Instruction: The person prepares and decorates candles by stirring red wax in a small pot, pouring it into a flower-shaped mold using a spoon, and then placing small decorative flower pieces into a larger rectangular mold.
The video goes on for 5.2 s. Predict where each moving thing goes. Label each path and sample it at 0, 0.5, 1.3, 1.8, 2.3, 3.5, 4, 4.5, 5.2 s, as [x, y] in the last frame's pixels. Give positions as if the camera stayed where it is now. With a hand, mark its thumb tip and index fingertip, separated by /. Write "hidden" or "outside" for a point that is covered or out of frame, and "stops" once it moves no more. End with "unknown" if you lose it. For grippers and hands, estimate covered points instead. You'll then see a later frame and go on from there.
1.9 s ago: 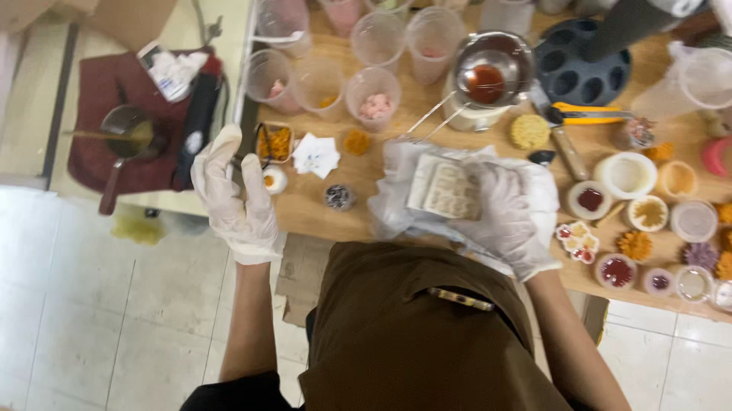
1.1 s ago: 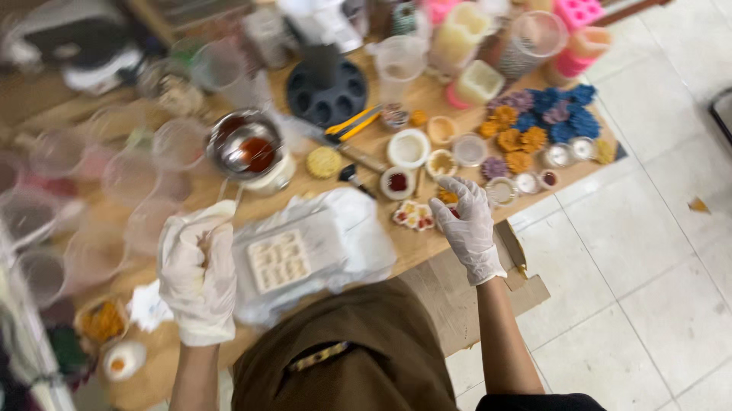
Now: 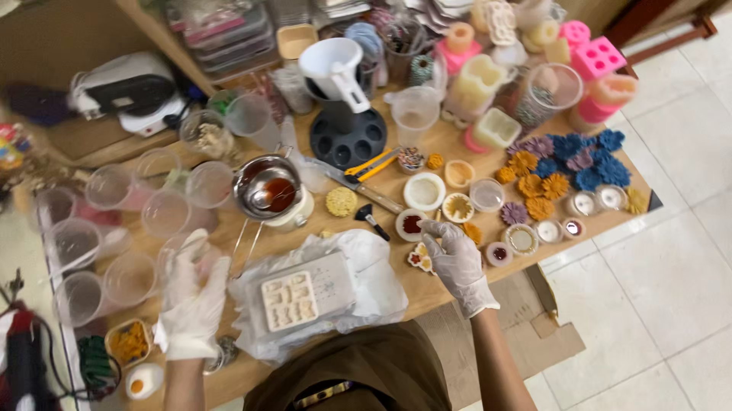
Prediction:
steel melting pot with wire handle: [268, 187] [268, 187] [268, 187] [254, 190] [204, 258] [199, 301] [164, 316] [153, 323] [198, 317]
small metal spoon: hidden hidden hidden hidden [253, 240] [257, 268] [287, 274] [291, 277] [260, 277]
left hand: [225, 261]/[203, 236] [282, 246]/[237, 220] [327, 250]/[308, 236] [272, 228]/[262, 234] [244, 291]/[223, 297] [237, 325]/[216, 328] [214, 340]/[191, 349] [210, 344]/[187, 354] [243, 338]/[224, 338]
right hand: [426, 237]/[426, 224] [368, 248]/[365, 238] [271, 221]/[267, 232] [325, 235]/[328, 247] [281, 228]/[302, 237] [278, 240]/[295, 244] [312, 254]/[326, 261] [316, 271]/[337, 281] [293, 257]/[312, 271]

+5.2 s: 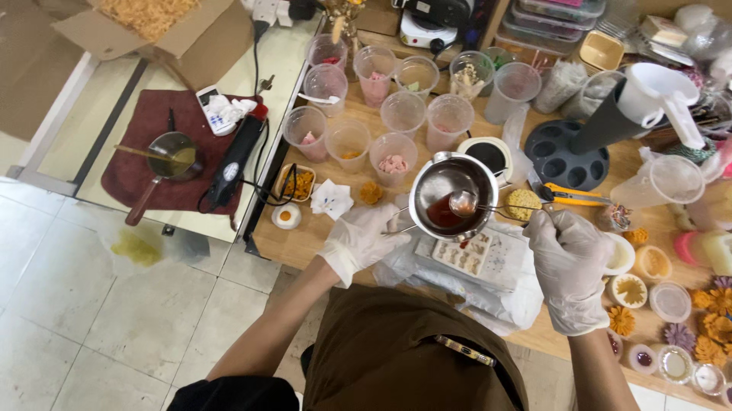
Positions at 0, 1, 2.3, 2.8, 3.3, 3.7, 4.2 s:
steel melting pot with wire handle: [453, 198] [522, 182] [526, 170] [536, 179] [534, 182] [525, 177] [528, 173]
small metal spoon: [483, 207] [475, 208] [501, 235] [481, 207] [478, 211] [504, 216] [506, 224]
left hand: [406, 239]/[388, 228] [414, 234]/[395, 222] [397, 226]/[376, 218] [410, 232]/[391, 223] [413, 234]/[396, 224] [398, 229]/[377, 221] [392, 224]/[370, 219]
right hand: [536, 213]/[533, 236] [507, 216]/[520, 231] [541, 254]/[550, 279] [509, 218]/[524, 248] [514, 214]/[520, 235] [555, 221]/[549, 237] [540, 239]/[549, 263]

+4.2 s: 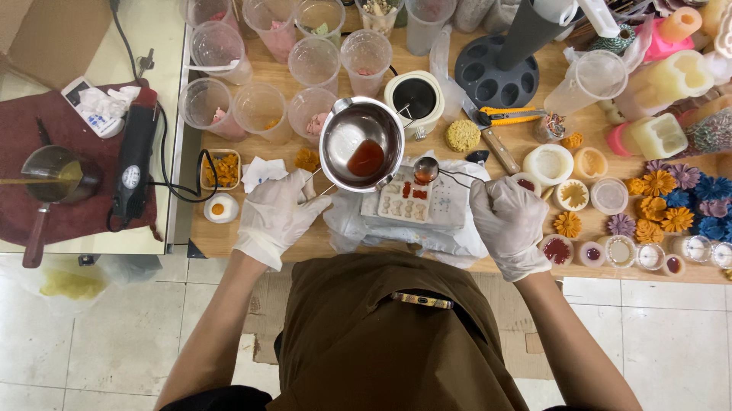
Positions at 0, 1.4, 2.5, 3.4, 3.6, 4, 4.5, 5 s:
steel melting pot with wire handle: [361, 144] [379, 153] [332, 145] [360, 146] [371, 148] [361, 152] [332, 148] [337, 148]
small metal spoon: [443, 174] [410, 166] [418, 165] [388, 157] [391, 160] [409, 166] [410, 183] [417, 185]
left hand: [328, 200]/[304, 200] [340, 206]/[316, 204] [305, 204]/[280, 205] [326, 203]/[301, 202] [333, 204]/[308, 203] [326, 207]/[302, 204] [304, 206]/[279, 207] [306, 207]/[281, 205]
right hand: [477, 181]/[489, 204] [456, 160]/[450, 173] [447, 175]/[458, 192] [415, 166]/[436, 188] [415, 169]/[430, 184] [454, 157]/[451, 170] [442, 185]/[458, 206] [453, 191]/[469, 215]

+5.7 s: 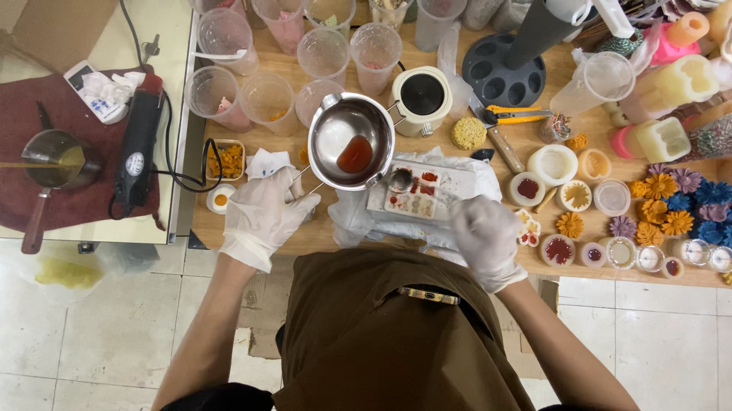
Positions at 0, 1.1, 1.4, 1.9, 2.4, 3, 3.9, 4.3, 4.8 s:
steel melting pot with wire handle: [350, 140] [371, 144] [339, 135] [332, 134] [338, 134] [359, 137] [388, 144] [379, 144] [353, 141]
small metal spoon: [417, 188] [419, 166] [418, 186] [413, 193] [428, 183] [421, 196] [404, 158] [420, 168] [425, 195]
left hand: [318, 200]/[291, 199] [332, 198]/[307, 195] [309, 194]/[284, 192] [303, 195]/[277, 193] [307, 195]/[281, 192] [322, 196]/[296, 193] [344, 198]/[322, 194] [338, 198]/[315, 193] [317, 199]/[292, 196]
right hand: [456, 200]/[465, 222] [468, 154]/[466, 170] [460, 183]/[458, 195] [443, 199]/[459, 221] [471, 185]/[469, 201] [452, 214]/[467, 230] [432, 169]/[449, 187] [467, 156]/[462, 171] [461, 194]/[475, 219]

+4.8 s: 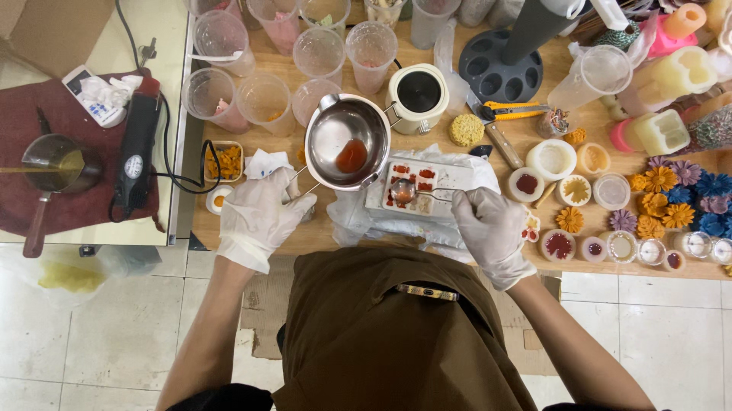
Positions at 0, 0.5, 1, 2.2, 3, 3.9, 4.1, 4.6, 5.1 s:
steel melting pot with wire handle: [348, 142] [350, 139] [365, 141] [361, 145] [363, 141] [399, 150] [397, 150] [385, 154] [362, 135]
small metal spoon: [421, 193] [422, 189] [430, 157] [436, 194] [435, 191] [414, 157] [414, 161] [442, 179] [444, 193]
left hand: [314, 200]/[288, 197] [315, 198]/[290, 196] [327, 197]/[302, 195] [322, 199]/[297, 196] [324, 196]/[299, 193] [351, 202]/[330, 195] [352, 202]/[331, 195] [341, 205]/[320, 198] [323, 193]/[298, 188]
right hand: [458, 192]/[472, 216] [450, 202]/[465, 218] [488, 161]/[483, 187] [474, 197]/[483, 220] [464, 205]/[476, 219] [444, 172]/[459, 190] [449, 159]/[461, 185] [495, 175]/[488, 195] [479, 201]/[491, 220]

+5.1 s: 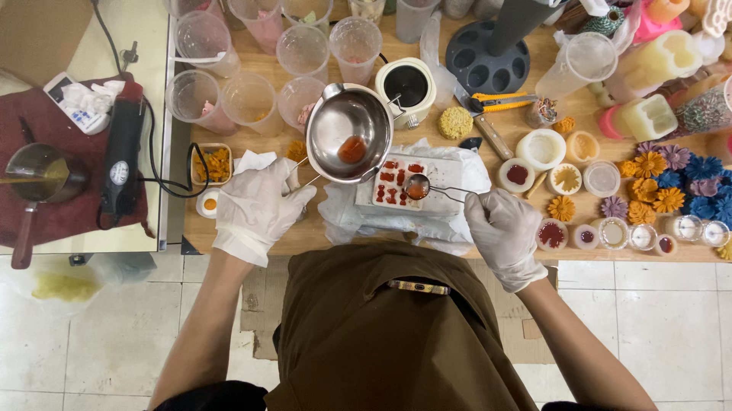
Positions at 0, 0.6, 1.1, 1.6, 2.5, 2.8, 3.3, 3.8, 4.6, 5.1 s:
steel melting pot with wire handle: [349, 134] [352, 134] [363, 134] [410, 96] [405, 79] stops
small metal spoon: [436, 190] [439, 191] [423, 160] [424, 124] [418, 92] stops
left hand: [313, 193]/[288, 189] [315, 193]/[288, 189] [324, 194]/[295, 192] [372, 149]/[351, 150] [389, 135]/[367, 79] [357, 157]/[335, 105] [352, 169]/[341, 118] [266, 305]/[259, 302] [261, 364]/[249, 359] [196, 367]/[181, 361]
right hand: [469, 196]/[482, 215] [475, 204]/[487, 221] [482, 157]/[475, 174] [468, 137]/[463, 158] [531, 211]/[524, 212] [505, 186]/[506, 179] [469, 195]/[470, 182] [419, 165]/[430, 124] [392, 132]/[384, 98] [404, 187]/[409, 141]

